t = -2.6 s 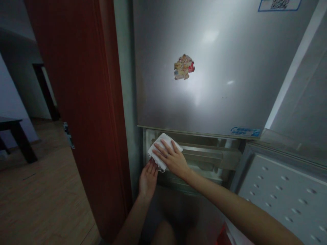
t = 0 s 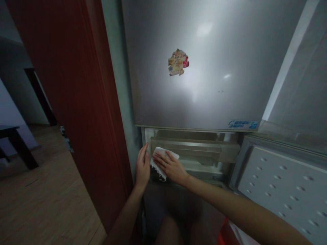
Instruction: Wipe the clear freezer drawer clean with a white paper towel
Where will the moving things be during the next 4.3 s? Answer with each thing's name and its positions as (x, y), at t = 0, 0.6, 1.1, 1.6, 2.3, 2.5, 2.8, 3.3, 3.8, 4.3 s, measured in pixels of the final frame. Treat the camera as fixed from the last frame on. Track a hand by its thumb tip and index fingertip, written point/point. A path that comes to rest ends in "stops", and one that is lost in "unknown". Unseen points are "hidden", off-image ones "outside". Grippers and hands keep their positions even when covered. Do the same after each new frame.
white paper towel: (163, 162) (164, 161) (173, 163) (201, 162) (225, 167) (232, 169) (221, 170) (224, 169) (220, 169) (217, 166)
left hand: (147, 154)/(148, 146) (150, 150)/(152, 142) (155, 147)/(156, 139) (168, 147)/(168, 137) (171, 147)/(171, 138) stops
right hand: (160, 168)/(154, 160) (159, 167)/(153, 160) (173, 167)/(164, 160) (201, 166)/(197, 156) unknown

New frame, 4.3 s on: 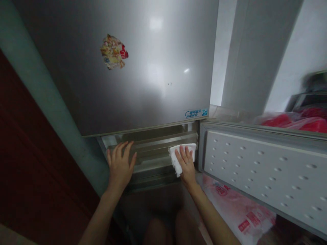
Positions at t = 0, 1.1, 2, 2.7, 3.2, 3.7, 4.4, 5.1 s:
white paper towel: (182, 157) (181, 159) (187, 158) (183, 160) (186, 158) (177, 157) (164, 157) (164, 153)
right hand: (180, 163)/(178, 150) (185, 160)/(182, 151) (187, 161)/(187, 151) (187, 161)/(186, 151) (188, 160)/(190, 149) unknown

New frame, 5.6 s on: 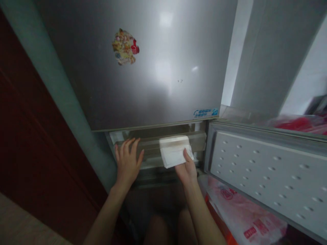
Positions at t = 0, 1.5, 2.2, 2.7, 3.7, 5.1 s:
white paper towel: (176, 151) (149, 154) (177, 151) (174, 150) (176, 151) (168, 151)
left hand: (142, 149)/(139, 139) (130, 152)/(136, 139) stops
right hand: (184, 148)/(179, 141) (155, 150)/(154, 147) (185, 147)/(182, 142) (181, 147)/(181, 141) (183, 147)/(181, 141) (176, 148)/(175, 145)

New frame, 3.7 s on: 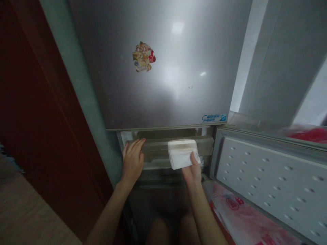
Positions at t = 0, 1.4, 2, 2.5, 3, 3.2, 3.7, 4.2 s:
white paper towel: (183, 154) (175, 153) (164, 155) (183, 155) (160, 155) (158, 155) (183, 155) (197, 174)
right hand: (190, 150)/(187, 145) (183, 151)/(182, 148) (172, 151)/(171, 148) (191, 152)/(189, 148) (169, 150)/(168, 148) (165, 151)/(164, 150) (191, 154)/(190, 150) (187, 174)/(184, 166)

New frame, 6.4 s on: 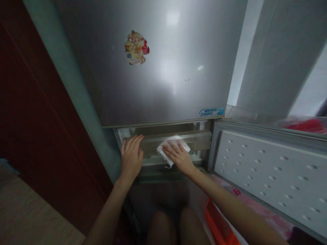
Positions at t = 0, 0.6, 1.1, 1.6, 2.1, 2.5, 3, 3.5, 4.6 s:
white paper towel: (173, 149) (182, 155) (172, 149) (156, 152) (159, 152) (173, 149) (180, 156) (182, 155) (164, 149)
right hand: (171, 156)/(162, 150) (180, 161)/(176, 152) (172, 156)/(165, 145) (150, 158)/(144, 149) (155, 161)/(147, 155) (172, 156)/(164, 149) (182, 165)/(174, 152) (182, 162)/(177, 150) (164, 157)/(158, 145)

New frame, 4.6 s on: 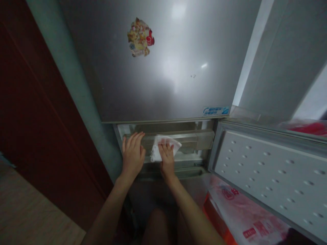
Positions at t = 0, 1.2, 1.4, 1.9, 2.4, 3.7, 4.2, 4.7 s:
white paper towel: (165, 148) (182, 156) (170, 154) (182, 147) (185, 150) (204, 149) (200, 142) (195, 136)
left hand: (141, 146)/(145, 134) (141, 146)/(145, 134) (141, 146)/(145, 134) (141, 146)/(145, 134) (142, 145)/(145, 134) (145, 159)/(136, 148) (146, 151)/(138, 140) (146, 146)/(140, 135)
right hand: (165, 155)/(159, 143) (183, 161)/(175, 152) (173, 160)/(164, 151) (187, 160)/(179, 144) (188, 163)/(181, 147) (202, 160)/(202, 145) (199, 154)/(199, 138) (197, 148)/(194, 132)

